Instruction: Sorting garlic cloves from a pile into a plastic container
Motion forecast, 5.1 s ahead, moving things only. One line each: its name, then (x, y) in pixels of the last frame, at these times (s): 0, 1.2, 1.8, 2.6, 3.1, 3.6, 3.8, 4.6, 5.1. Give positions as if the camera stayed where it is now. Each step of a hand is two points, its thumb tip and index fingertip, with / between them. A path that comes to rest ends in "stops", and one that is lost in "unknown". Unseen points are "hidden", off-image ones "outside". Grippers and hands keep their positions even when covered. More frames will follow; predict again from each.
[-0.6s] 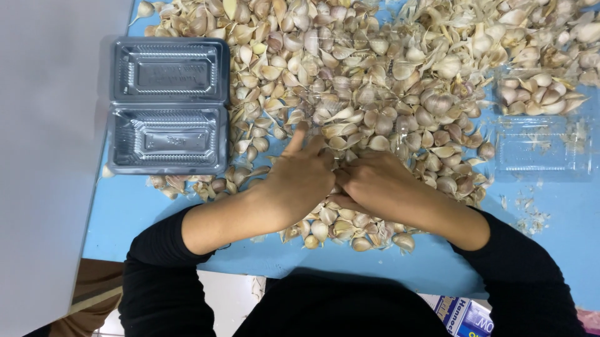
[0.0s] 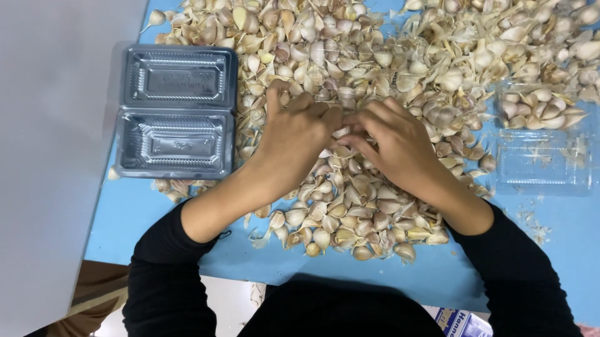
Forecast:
round whitish garlic clove: hidden hidden hidden hidden (391, 173) (374, 147) (359, 128) hidden hidden
left hand: (327, 140)/(331, 128) (314, 129)/(320, 126) (322, 133)/(321, 125) (372, 169)/(372, 171) (375, 173)/(379, 161) (368, 154)/(372, 133) (354, 139)/(357, 120) (327, 127)/(320, 112) (309, 125)/(316, 116)
right hand: (348, 140)/(353, 126) (361, 140)/(341, 133) (371, 142)/(351, 133) (419, 178)/(416, 173) (414, 175)/(410, 170) (396, 147)/(395, 143) (387, 139)/(381, 135) (361, 136)/(348, 128) (361, 140)/(342, 134)

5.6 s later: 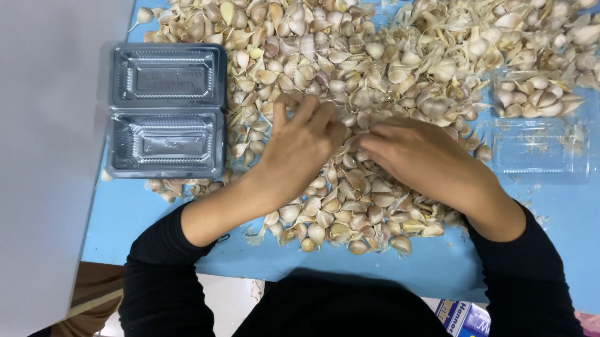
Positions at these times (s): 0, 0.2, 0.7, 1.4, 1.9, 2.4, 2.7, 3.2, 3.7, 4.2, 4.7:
plump cream garlic clove: hidden hidden hidden (346, 179) (345, 172) (342, 122) (337, 113) hidden hidden hidden hidden
left hand: (312, 146)/(328, 139) (313, 173)/(330, 173) (336, 181)/(314, 181) (307, 154)/(320, 146) (344, 163)/(341, 152) (336, 146)/(338, 120) (322, 127)/(332, 110) (317, 123)/(328, 119) (315, 128)/(325, 119) (314, 157)/(318, 158) (294, 150)/(313, 151)
right hand: (371, 159)/(358, 154) (371, 191)/(354, 189) (375, 186)/(342, 188) (367, 170)/(351, 159) (358, 150)/(360, 147) (363, 125)/(364, 120) (360, 121)/(359, 117) (358, 124)/(355, 121) (370, 119)/(363, 117) (364, 187)/(341, 175) (358, 189)/(342, 188)

